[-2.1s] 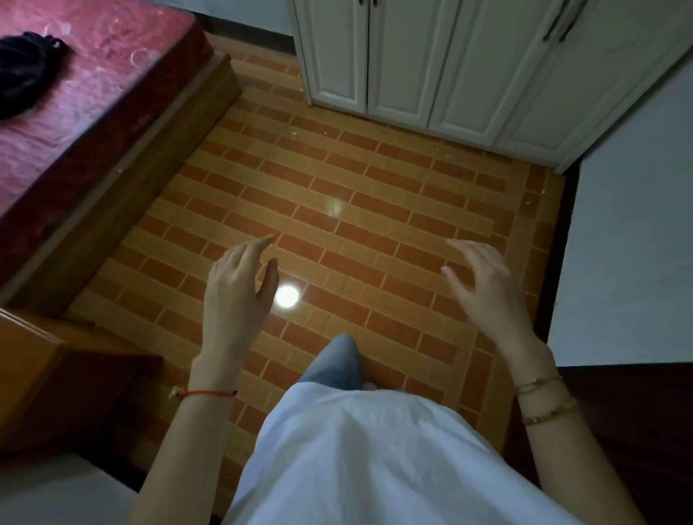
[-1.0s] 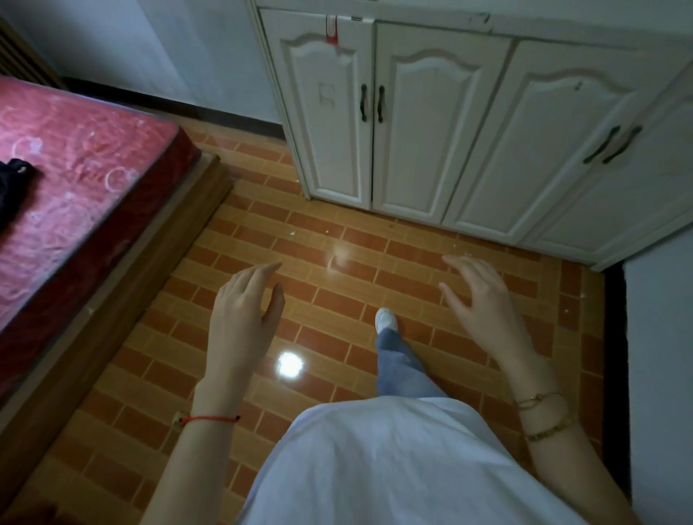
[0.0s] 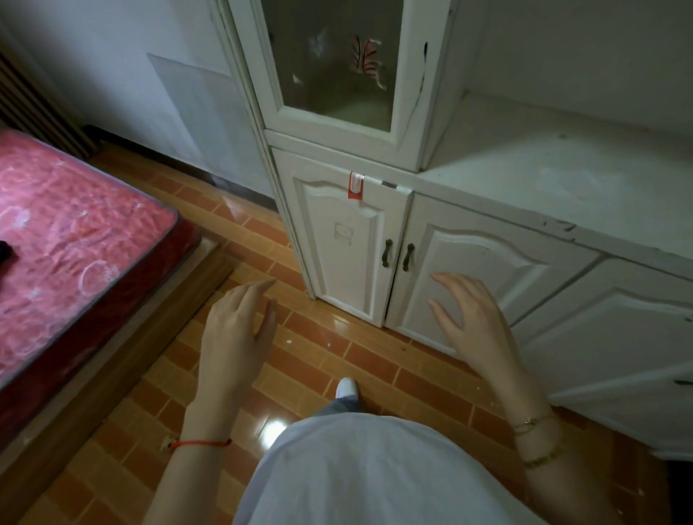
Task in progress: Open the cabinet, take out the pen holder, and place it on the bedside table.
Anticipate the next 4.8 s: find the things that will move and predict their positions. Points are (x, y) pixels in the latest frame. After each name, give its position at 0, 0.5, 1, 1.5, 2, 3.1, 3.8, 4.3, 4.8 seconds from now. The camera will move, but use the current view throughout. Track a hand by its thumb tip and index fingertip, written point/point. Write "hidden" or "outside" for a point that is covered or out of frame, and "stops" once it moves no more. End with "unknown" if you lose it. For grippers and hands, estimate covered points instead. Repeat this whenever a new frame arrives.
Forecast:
white-framed glass cabinet door: (338, 67) (338, 67) (338, 67) (338, 67) outside outside outside outside outside
left hand: (271, 309)/(271, 284) (299, 181)/(299, 160) outside outside outside unknown
right hand: (435, 303)/(435, 274) (439, 187)/(444, 162) (487, 3)/outside outside outside outside outside outside outside

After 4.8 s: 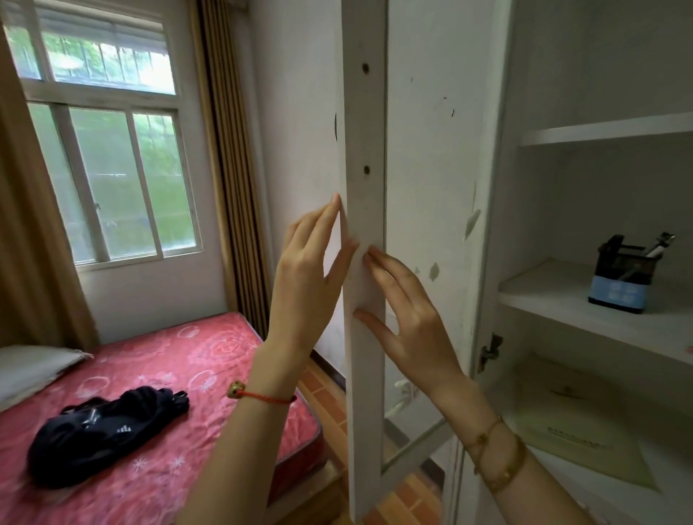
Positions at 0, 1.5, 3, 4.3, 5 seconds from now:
white-framed glass cabinet door: (424, 222) (439, 400) stops
black mesh pen holder with blue label: (623, 278) (623, 278) (620, 278) outside outside
left hand: (352, 239)/(330, 197) outside/(565, 500) (613, 277)/(606, 270) outside outside
right hand: (358, 308)/(373, 257) outside (627, 297)/(640, 275) outside outside

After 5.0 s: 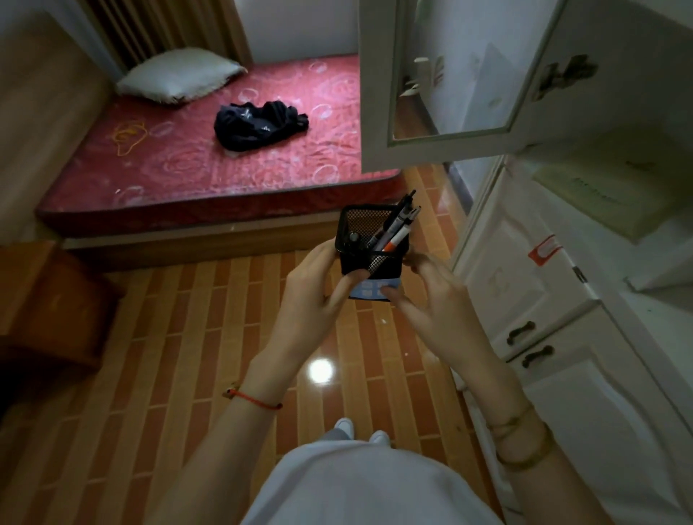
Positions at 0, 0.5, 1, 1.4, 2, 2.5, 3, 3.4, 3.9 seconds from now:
black mesh pen holder with blue label: (372, 251) (273, 263) (120, 234) outside outside outside outside outside outside
left hand: (363, 269)/(358, 237) (276, 282)/(267, 258) (136, 254)/(126, 241) (12, 231)/outside outside outside outside outside outside
right hand: (384, 284)/(398, 249) (303, 294)/(309, 258) (169, 262)/(165, 227) (47, 237)/(41, 207) outside outside outside outside outside

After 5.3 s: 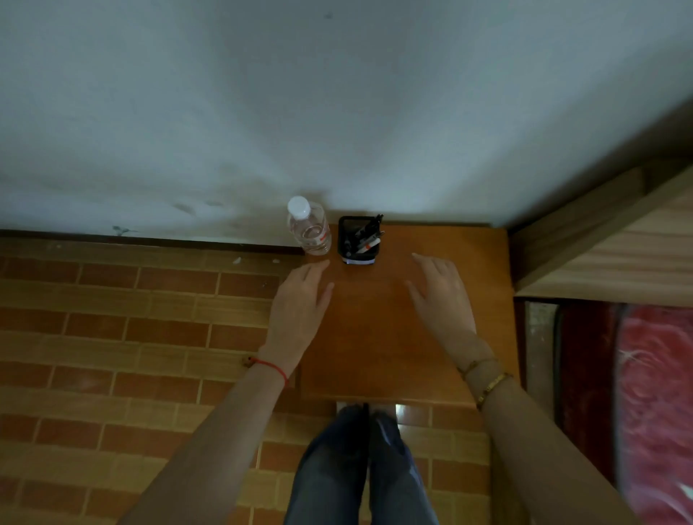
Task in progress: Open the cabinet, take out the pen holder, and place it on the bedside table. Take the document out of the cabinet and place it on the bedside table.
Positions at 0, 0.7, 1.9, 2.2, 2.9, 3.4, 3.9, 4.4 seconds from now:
left hand: (331, 286)/(327, 261) (230, 490)/(223, 410) unknown
right hand: (412, 281)/(417, 254) (559, 478)/(578, 402) outside unknown

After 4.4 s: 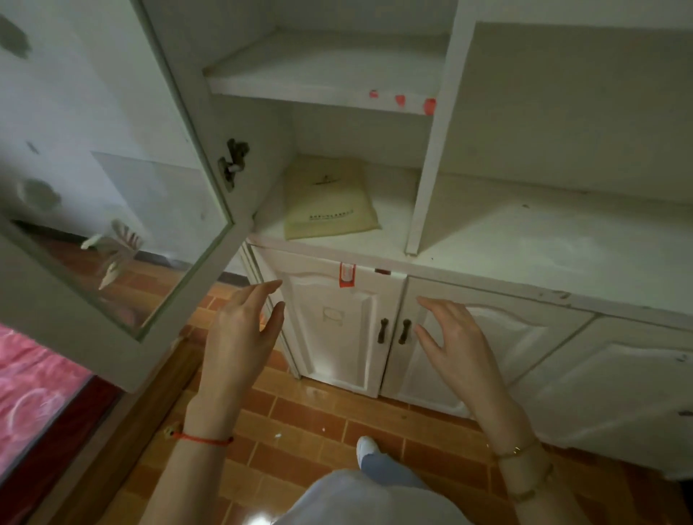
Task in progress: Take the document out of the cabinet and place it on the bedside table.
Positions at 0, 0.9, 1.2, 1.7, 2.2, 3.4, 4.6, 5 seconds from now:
pale yellow document with printed text: (328, 197) (323, 187) (325, 191) (322, 196) (317, 220) outside outside hidden
left hand: (280, 307)/(277, 285) (287, 213)/(280, 209) (295, 209)/(286, 209) (297, 219)/(285, 212) (289, 247)/(275, 237) outside unknown
right hand: (418, 329)/(419, 300) (359, 203)/(370, 204) (357, 204)/(369, 207) (356, 210)/(362, 212) (357, 233)/(361, 230) (283, 503)/(270, 476) outside outside

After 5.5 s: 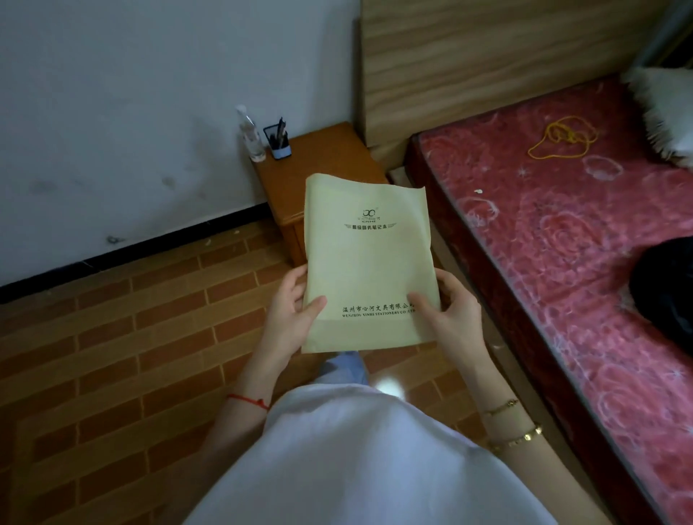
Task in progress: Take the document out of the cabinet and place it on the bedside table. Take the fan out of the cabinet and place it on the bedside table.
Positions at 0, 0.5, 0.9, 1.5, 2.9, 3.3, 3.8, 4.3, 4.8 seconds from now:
pale yellow document with printed text: (369, 265) (347, 138) (346, 98) (337, 110) (333, 144) stops
left hand: (323, 301)/(310, 267) (316, 168)/(297, 150) (325, 123)/(305, 115) (326, 133)/(314, 128) (317, 130)/(309, 126) (310, 95)/(302, 87) (299, 95)/(286, 85) (267, 141)/(246, 138) (233, 337)/(201, 349)
right hand: (412, 294)/(420, 272) (382, 158)/(386, 143) (376, 108)/(378, 99) (361, 118)/(362, 112) (363, 117)/(362, 113) (371, 80)/(367, 73) (359, 60)/(350, 51) (297, 89)/(280, 82) (206, 218)/(180, 221)

